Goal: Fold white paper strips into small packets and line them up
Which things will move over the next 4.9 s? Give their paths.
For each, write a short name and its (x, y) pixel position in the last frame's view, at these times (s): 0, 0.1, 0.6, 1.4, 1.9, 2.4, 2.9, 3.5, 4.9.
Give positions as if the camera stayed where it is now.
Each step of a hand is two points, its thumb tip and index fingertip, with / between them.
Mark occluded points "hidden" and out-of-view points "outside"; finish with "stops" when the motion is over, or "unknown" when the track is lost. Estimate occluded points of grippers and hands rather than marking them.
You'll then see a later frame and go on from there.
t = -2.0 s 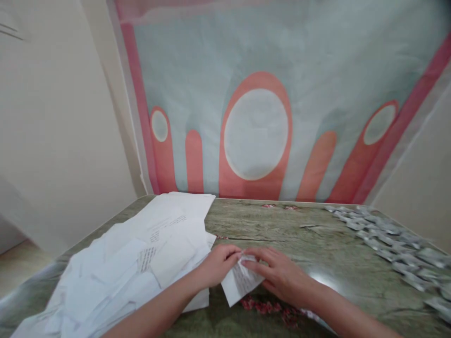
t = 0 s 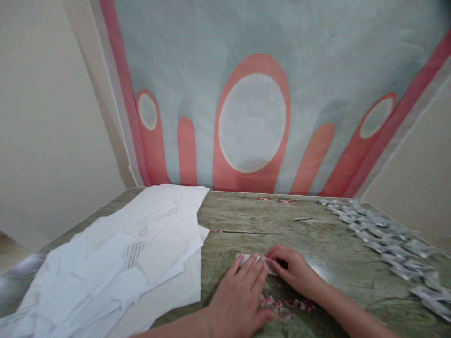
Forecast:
small white paper with printed text: (256, 260) (256, 261) (257, 261) (257, 263) (258, 262) (256, 262) (255, 261) (256, 261) (254, 249)
left hand: (275, 314)/(270, 270) (277, 325)/(269, 269) (272, 321)/(263, 270) (275, 324)/(264, 269) (275, 325)/(264, 269) (269, 318)/(263, 269) (265, 313)/(262, 269) (266, 312)/(262, 269) (259, 289)/(260, 260)
right hand: (269, 261)/(269, 270) (268, 261)/(269, 270) (269, 260)/(268, 265) (267, 269)/(262, 260) (268, 270)/(262, 262) (268, 266)/(263, 261) (266, 265)/(262, 261) (268, 266)/(261, 261) (267, 272)/(259, 265)

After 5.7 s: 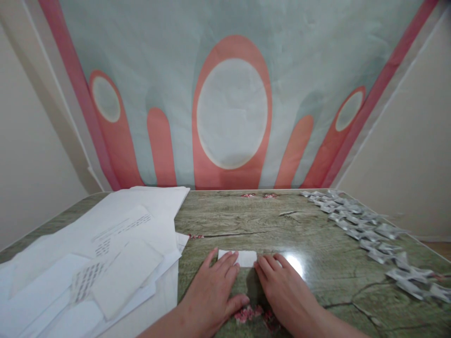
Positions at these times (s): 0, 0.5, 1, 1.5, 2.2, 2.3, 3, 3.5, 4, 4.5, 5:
small white paper with printed text: (240, 257) (238, 258) (238, 258) (236, 260) (237, 261) (237, 261) (235, 265) (241, 272) (241, 273) stops
left hand: (249, 303)/(244, 270) (250, 303)/(244, 271) (248, 296)/(241, 268) (233, 282)/(222, 266) (226, 274)/(224, 262) (227, 274)/(228, 257) (229, 274)/(229, 258) (226, 273)/(233, 268) (236, 274)/(233, 264) (235, 271)/(226, 284) (235, 270)/(223, 282)
right hand: (263, 281)/(255, 272) (258, 279)/(247, 266) (256, 283)/(245, 266) (264, 277)/(252, 266) (267, 276)/(253, 266) (266, 275)/(253, 267) (256, 272)/(249, 259) (255, 274)/(248, 264) (254, 272)/(253, 283) (251, 271)/(253, 283) (251, 270)/(255, 283)

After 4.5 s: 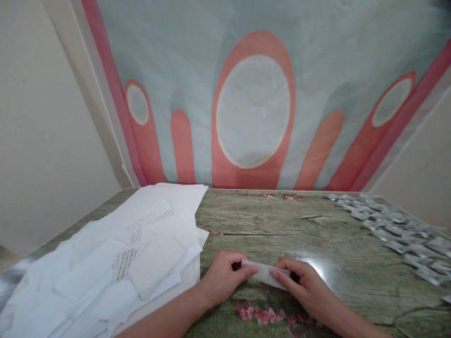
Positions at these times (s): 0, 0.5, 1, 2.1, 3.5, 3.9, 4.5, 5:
small white paper with printed text: (265, 274) (265, 274) (266, 279) (269, 267) (274, 256) (268, 268) (273, 277) (266, 259)
left hand: (256, 269)/(247, 281) (256, 268)/(244, 279) (258, 272)/(246, 282) (272, 268)/(271, 284) (248, 247)/(253, 248) (260, 262)/(254, 269) (264, 276)/(262, 281) (254, 255)/(249, 263)
right hand: (273, 272)/(275, 284) (273, 270)/(276, 284) (272, 273)/(272, 284) (277, 266)/(275, 276) (284, 256)/(281, 265) (276, 265)/(274, 273) (270, 283)/(263, 263) (276, 272)/(267, 256)

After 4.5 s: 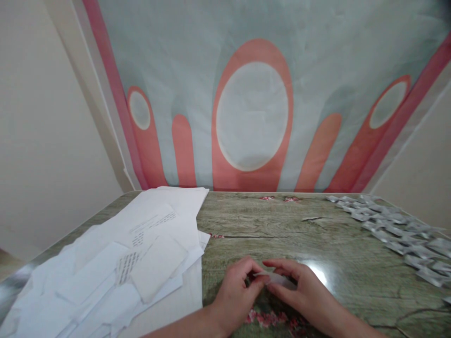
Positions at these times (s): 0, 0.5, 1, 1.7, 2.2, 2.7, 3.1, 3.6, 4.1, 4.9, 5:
small white paper with printed text: (275, 279) (267, 261) (254, 249) (266, 264) (266, 263) (266, 263) (266, 271) (267, 280) (268, 282) (272, 280) (272, 281)
left hand: (266, 278)/(264, 284) (255, 257)/(250, 266) (243, 244)/(240, 252) (251, 249)/(252, 251) (251, 249)/(248, 250) (248, 252)/(248, 242) (261, 283)/(261, 256) (261, 282)/(262, 264) (260, 282)/(263, 266) (257, 282)/(260, 277) (257, 282)/(260, 279)
right hand: (272, 285)/(264, 265) (277, 274)/(268, 258) (285, 253)/(276, 248) (276, 263)/(270, 264) (278, 264)/(273, 266) (278, 264)/(272, 264) (278, 271)/(270, 262) (276, 278)/(269, 276) (276, 277)/(265, 273) (282, 272)/(270, 278) (285, 275)/(270, 279)

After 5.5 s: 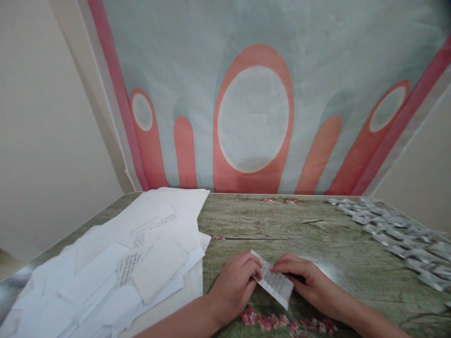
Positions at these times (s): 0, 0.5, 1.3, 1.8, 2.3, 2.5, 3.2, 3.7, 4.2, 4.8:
small white paper with printed text: (273, 281) (272, 278) (267, 266) (266, 262) (265, 264) (266, 265) (267, 266) (263, 263) stops
left hand: (253, 284)/(262, 283) (265, 296)/(268, 286) (256, 267)/(255, 275) (284, 325)/(276, 276) (280, 326)/(274, 277) (282, 329)/(274, 278) (286, 333)/(277, 280) (282, 324)/(273, 275) stops
right hand: (283, 277)/(270, 277) (287, 277)/(272, 280) (280, 263)/(282, 273) (277, 262)/(281, 272) (277, 263)/(270, 260) (273, 260)/(267, 259) (274, 262)/(268, 262) (280, 256)/(272, 256) (277, 254)/(269, 256) (276, 261)/(265, 260)

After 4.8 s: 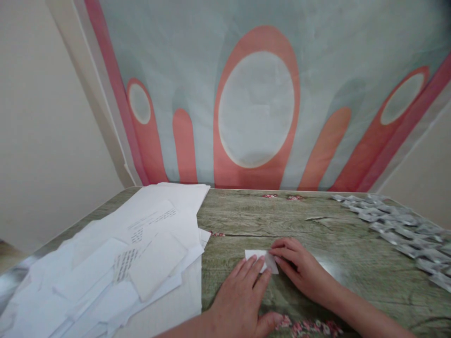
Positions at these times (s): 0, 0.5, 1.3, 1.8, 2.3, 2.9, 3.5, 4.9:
left hand: (281, 324)/(272, 273) (281, 321)/(271, 269) (274, 311)/(262, 270) (276, 312)/(263, 271) (277, 315)/(263, 271) (275, 310)/(266, 272) (268, 302)/(254, 275) (257, 284)/(261, 275)
right hand: (277, 259)/(266, 257) (275, 270)/(263, 271) (276, 284)/(261, 269) (280, 289)/(268, 268) (290, 289)/(276, 271) (274, 284)/(265, 270) (276, 286)/(264, 267) (271, 279)/(263, 275)

